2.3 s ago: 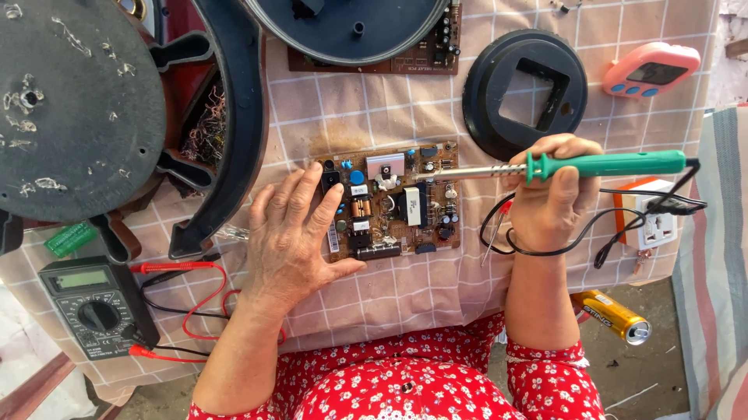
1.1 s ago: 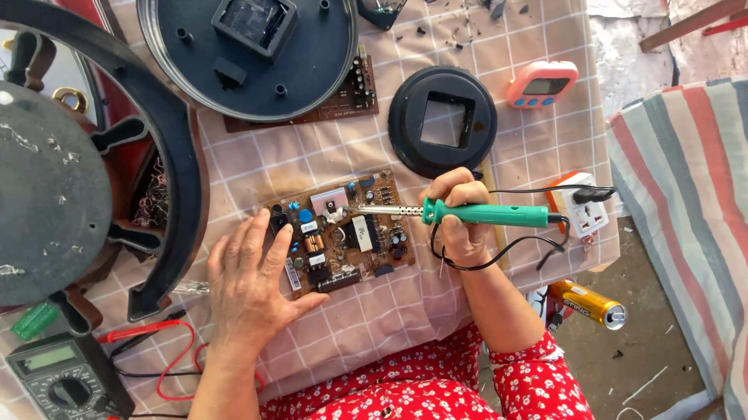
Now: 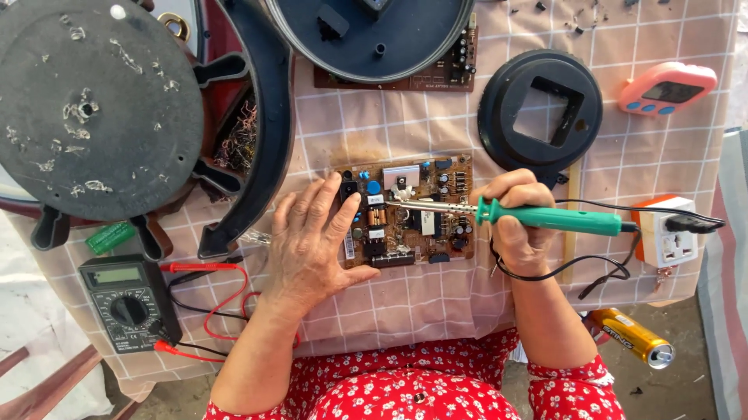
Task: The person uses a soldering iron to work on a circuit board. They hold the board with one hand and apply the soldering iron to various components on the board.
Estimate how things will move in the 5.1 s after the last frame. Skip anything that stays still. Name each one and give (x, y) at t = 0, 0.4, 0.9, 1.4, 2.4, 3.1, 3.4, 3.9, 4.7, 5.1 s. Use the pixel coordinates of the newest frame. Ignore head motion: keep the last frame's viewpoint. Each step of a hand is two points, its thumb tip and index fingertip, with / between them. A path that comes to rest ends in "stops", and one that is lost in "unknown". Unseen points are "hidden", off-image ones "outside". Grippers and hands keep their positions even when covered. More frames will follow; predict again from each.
green-handled soldering iron: (505, 213) (501, 214) (516, 216) (504, 218) (505, 224) (516, 226) (499, 232) (495, 237) (541, 219) (536, 227)
right hand: (505, 220)/(502, 207) (496, 220)/(500, 211) (511, 223)/(514, 212) (497, 224)/(501, 216) (498, 228)/(500, 220) (508, 233)/(509, 224) (494, 240)/(491, 230) (487, 248)/(485, 242) (536, 223)/(536, 216) (529, 233)/(529, 225)

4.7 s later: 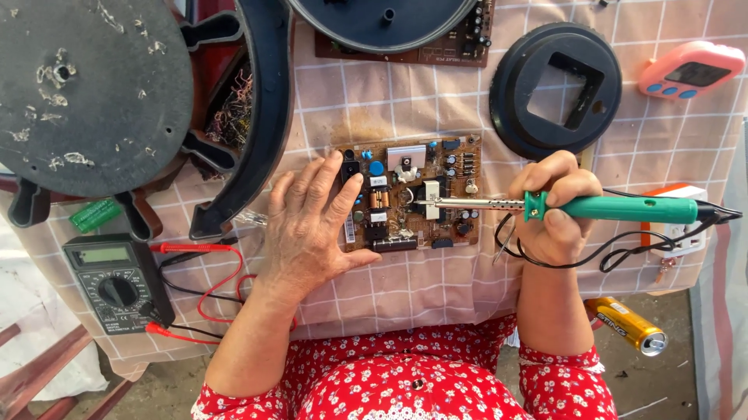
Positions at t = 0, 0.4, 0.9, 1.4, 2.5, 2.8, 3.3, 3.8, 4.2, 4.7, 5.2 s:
green-handled soldering iron: (554, 207) (549, 215) (533, 218) (536, 216) (532, 227) (564, 226) (570, 245) (447, 342) (412, 341) (375, 332) (481, 316)
left hand: (383, 253)/(358, 176) (384, 254)/(358, 178) (404, 261)/(401, 215) (411, 255)/(402, 211) (380, 232)/(354, 173) (377, 228)/(348, 174) (372, 231)/(347, 175) (370, 238)/(345, 179) stops
right hand: (549, 211)/(549, 203) (541, 221)/(540, 213) (523, 226)/(526, 218) (520, 222)/(523, 215) (524, 235)/(529, 226) (559, 230)/(561, 221) (560, 246)/(566, 238) (432, 335)/(439, 338) (403, 323)/(401, 334) (353, 333)/(366, 322) (469, 316)/(475, 307)

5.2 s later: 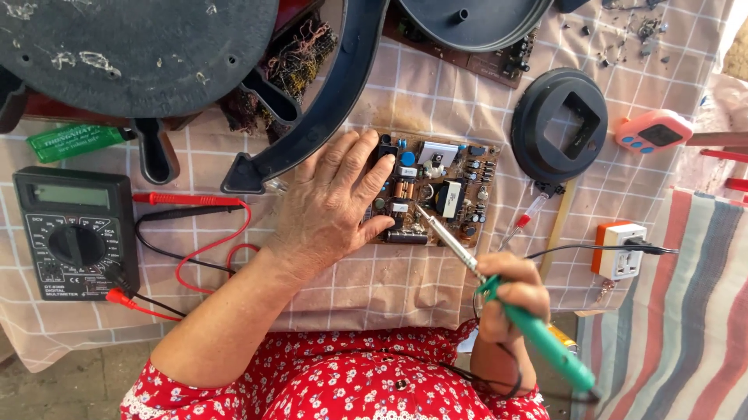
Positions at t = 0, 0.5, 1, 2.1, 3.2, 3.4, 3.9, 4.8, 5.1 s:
green-handled soldering iron: (506, 303) (517, 236) (516, 240) (480, 281) (519, 225) (518, 246) (507, 253) (457, 301) (469, 289)
left hand: (389, 222)/(391, 155) (391, 219)/(394, 153) (370, 210)/(393, 155) (370, 207)/(394, 155) (370, 204)/(395, 154) (371, 204)/(396, 154) (371, 204)/(395, 153) (364, 180)/(393, 150) (364, 178)/(393, 149)
right hand: (494, 302)/(500, 295) (517, 236)/(515, 225) (516, 242)/(515, 231) (473, 285)/(472, 280) (523, 228)/(513, 217) (517, 250)/(510, 237) (507, 261)/(499, 247) (441, 304)/(442, 296) (457, 293)/(459, 284)

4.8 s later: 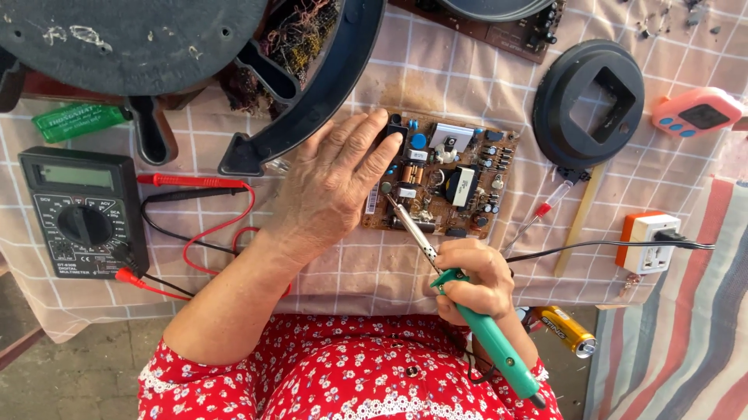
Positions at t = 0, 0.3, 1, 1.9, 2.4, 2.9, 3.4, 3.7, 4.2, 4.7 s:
green-handled soldering iron: (460, 295) (474, 284) (458, 261) (445, 274) (490, 261) (468, 256) (552, 213) (538, 177) (543, 178) (521, 168)
left hand: (367, 166)/(397, 135) (366, 164)/(397, 133) (362, 163)/(393, 133) (363, 166)/(391, 132) (359, 163)/(388, 129) (360, 163)/(387, 130) (360, 164)/(388, 128) (375, 162)/(395, 126) (382, 163)/(392, 127) (376, 157)/(386, 120)
right hand: (444, 298)/(445, 290) (461, 288)/(464, 277) (440, 263)/(446, 256) (426, 267)/(433, 261) (473, 263)/(482, 250) (449, 253)/(454, 246) (540, 217)/(549, 202) (553, 188)/(531, 168) (551, 191)/(544, 171) (523, 177)/(518, 160)

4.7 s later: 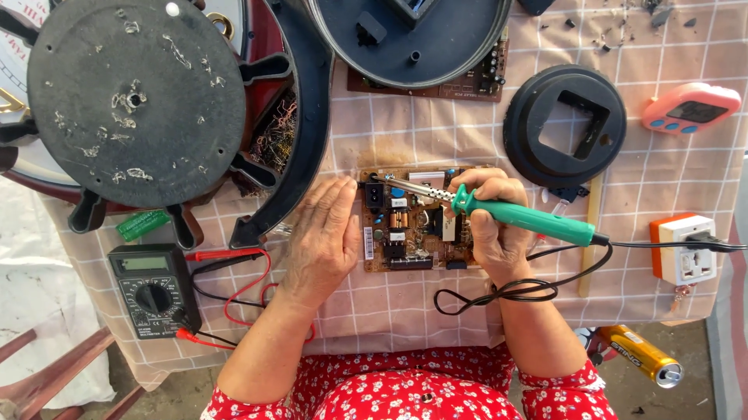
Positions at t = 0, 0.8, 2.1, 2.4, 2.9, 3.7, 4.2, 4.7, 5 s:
green-handled soldering iron: (482, 205) (527, 212) (506, 215) (506, 215) (505, 216) (507, 237) (482, 263) (479, 264) (493, 250)
right hand: (482, 214)/(481, 198) (526, 218)/(523, 207) (507, 215)/(505, 205) (506, 217)/(504, 207) (504, 219)/(504, 209) (504, 243)/(507, 235) (466, 267)/(475, 259) (467, 269)/(474, 260) (479, 257)/(487, 246)

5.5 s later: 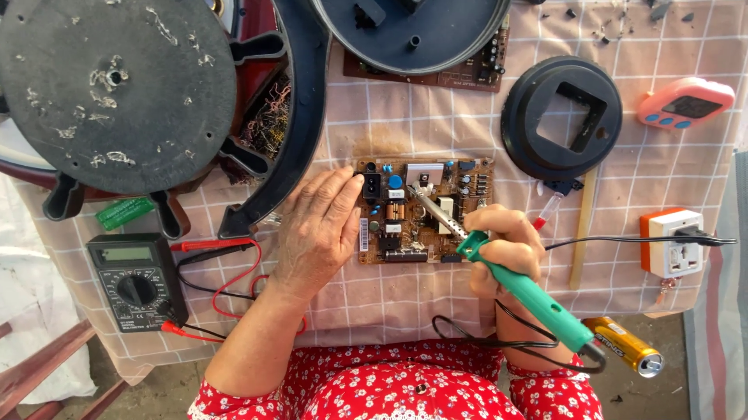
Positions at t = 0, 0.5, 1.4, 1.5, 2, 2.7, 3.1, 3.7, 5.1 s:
green-handled soldering iron: (490, 260) (474, 273) (522, 253) (551, 252) (525, 250) (555, 243) (561, 215) (560, 207) (585, 269)
right hand: (475, 269)/(483, 257) (459, 276)/(465, 270) (507, 269)/(514, 247) (539, 271)/(546, 247) (516, 261)/(524, 246) (553, 249)/(552, 237) (572, 213)/(563, 208) (566, 207)/(551, 201) (570, 263)/(564, 257)

